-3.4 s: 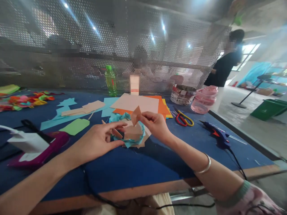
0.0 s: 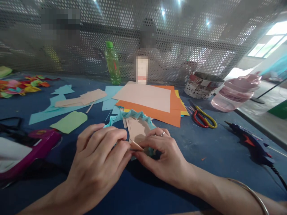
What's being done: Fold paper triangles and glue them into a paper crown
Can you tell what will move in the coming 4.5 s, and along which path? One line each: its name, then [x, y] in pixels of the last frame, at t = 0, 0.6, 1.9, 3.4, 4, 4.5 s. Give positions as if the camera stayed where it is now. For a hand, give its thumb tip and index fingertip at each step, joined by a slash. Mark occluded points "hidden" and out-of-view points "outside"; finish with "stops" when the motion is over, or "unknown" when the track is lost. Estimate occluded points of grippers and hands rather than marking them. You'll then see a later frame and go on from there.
blue and peach paper crown ring: [132, 133] [133, 134] [133, 136] [128, 123] [127, 106] [138, 96]
folded peach paper triangle: [136, 146] [136, 146] [135, 148] [145, 125] [143, 115] [148, 98]
left hand: [128, 146]/[130, 149] [131, 145]/[131, 145] [119, 141]/[123, 143] [107, 115]/[108, 118] [104, 108]/[106, 108] [127, 117]/[126, 110]
right hand: [137, 152]/[135, 151] [139, 151]/[135, 150] [134, 160]/[135, 147] [141, 135]/[149, 137] [144, 123]/[141, 118] [149, 105]/[150, 104]

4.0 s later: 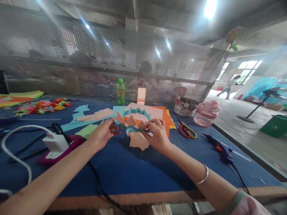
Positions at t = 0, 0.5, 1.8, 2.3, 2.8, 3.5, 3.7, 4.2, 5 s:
blue and peach paper crown ring: [133, 119] [139, 114] [141, 116] stops
folded peach paper triangle: [142, 125] [146, 115] [147, 117] stops
peach paper square: [139, 140] [139, 140] [142, 142] [142, 140] [140, 137] [139, 129] stops
left hand: [119, 121]/[119, 121] [132, 127]/[130, 123] [138, 145]/[140, 135] [133, 141]/[140, 133] [140, 133]/[137, 132] [140, 133]/[136, 134] [139, 129]/[139, 133] [140, 130]/[139, 130] [139, 128]/[138, 129]
right hand: [142, 131]/[141, 127] [147, 120]/[147, 120] [147, 136]/[147, 131] [146, 132]/[147, 132] [146, 133]/[149, 137] [144, 133]/[146, 136] [146, 131]/[151, 134] [146, 130]/[153, 134] [147, 128]/[146, 134]

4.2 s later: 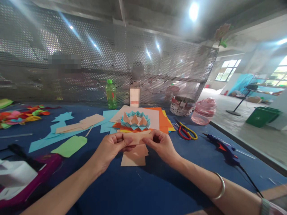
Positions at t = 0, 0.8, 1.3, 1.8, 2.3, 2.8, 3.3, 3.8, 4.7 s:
peach paper square: [135, 138] [135, 139] [135, 139] [135, 139] [136, 139] [136, 139] [135, 140] [138, 141] [128, 133]
left hand: [136, 139]/[134, 139] [134, 137]/[133, 137] [135, 138]/[133, 138] [135, 137]/[134, 138] [136, 138]/[134, 140] [137, 138]/[134, 140] [140, 144]/[136, 140] [140, 145]/[136, 140] [133, 137]/[126, 134]
right hand: [143, 139]/[151, 142] [144, 137]/[144, 142] [144, 135]/[147, 143] [145, 134]/[147, 143] [145, 134]/[152, 145] [145, 134]/[152, 145] [144, 136]/[152, 147] [139, 147]/[139, 146] [145, 136]/[149, 140]

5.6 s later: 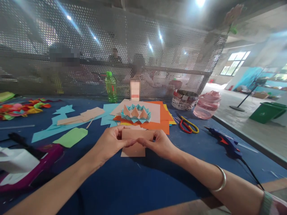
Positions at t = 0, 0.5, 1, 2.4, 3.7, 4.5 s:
peach paper square: [137, 134] [136, 133] [135, 131] [133, 142] [136, 132] [135, 131]
left hand: [140, 142]/[135, 133] [134, 138]/[128, 131] [129, 133]/[123, 128] [137, 150]/[139, 143] [140, 144]/[139, 138] [140, 144]/[139, 139]
right hand: [138, 139]/[145, 145] [140, 136]/[147, 142] [144, 130]/[147, 136] [138, 146]/[136, 127] [138, 139]/[143, 142] [138, 140]/[143, 140]

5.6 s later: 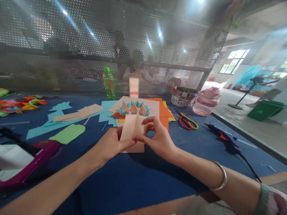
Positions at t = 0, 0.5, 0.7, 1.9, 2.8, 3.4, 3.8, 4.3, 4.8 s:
peach paper square: [133, 128] [133, 127] [134, 127] [135, 124] [134, 121] [132, 121] [133, 122] stops
left hand: [140, 141]/[139, 134] [141, 142]/[137, 144] [140, 142]/[135, 145] [139, 142]/[137, 140] [135, 132]/[135, 134] [136, 132]/[133, 133] [135, 132]/[132, 133] [136, 134]/[132, 136] [136, 135]/[135, 136]
right hand: [135, 137]/[144, 125] [136, 136]/[145, 124] [137, 135]/[145, 124] [138, 130]/[139, 136] [137, 136]/[141, 131] [136, 137]/[140, 128] [134, 140]/[139, 131] stops

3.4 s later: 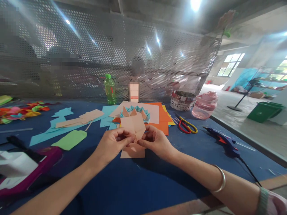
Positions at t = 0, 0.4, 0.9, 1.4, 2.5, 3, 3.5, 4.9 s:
left hand: [137, 137]/[135, 138] [136, 138]/[133, 138] [137, 140]/[134, 141] [137, 140]/[136, 141] [136, 141]/[136, 145] [138, 138]/[129, 120] [139, 137]/[138, 138] [134, 134]/[133, 139]
right hand: [137, 142]/[140, 133] [136, 145]/[140, 136] [135, 147]/[140, 138] [136, 146]/[140, 137] [133, 151]/[139, 137] [134, 152]/[138, 134] [135, 147]/[139, 134] [138, 140]/[144, 123]

